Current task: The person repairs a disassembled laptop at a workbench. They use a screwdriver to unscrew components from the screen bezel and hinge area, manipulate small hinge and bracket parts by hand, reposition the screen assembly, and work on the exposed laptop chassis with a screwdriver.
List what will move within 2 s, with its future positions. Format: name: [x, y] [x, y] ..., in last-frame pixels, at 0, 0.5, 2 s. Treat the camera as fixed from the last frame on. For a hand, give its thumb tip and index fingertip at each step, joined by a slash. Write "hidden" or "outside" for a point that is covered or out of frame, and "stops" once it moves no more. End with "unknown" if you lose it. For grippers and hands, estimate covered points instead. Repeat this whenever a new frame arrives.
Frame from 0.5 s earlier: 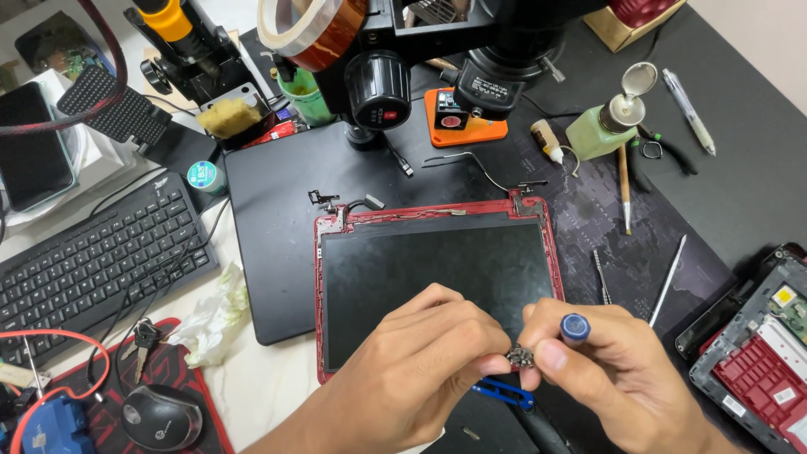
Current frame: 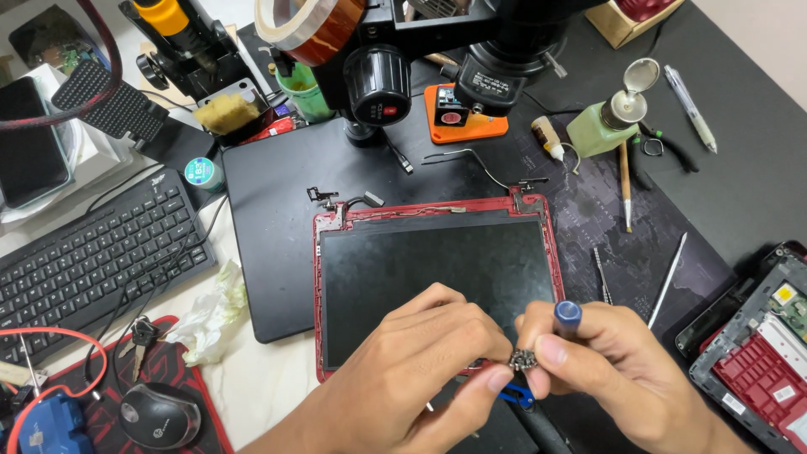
blue-handled screwdriver: [566, 320] [545, 315] [546, 319]
left hand: [506, 382]/[494, 369] [511, 390]/[495, 366] [514, 375]/[495, 348]

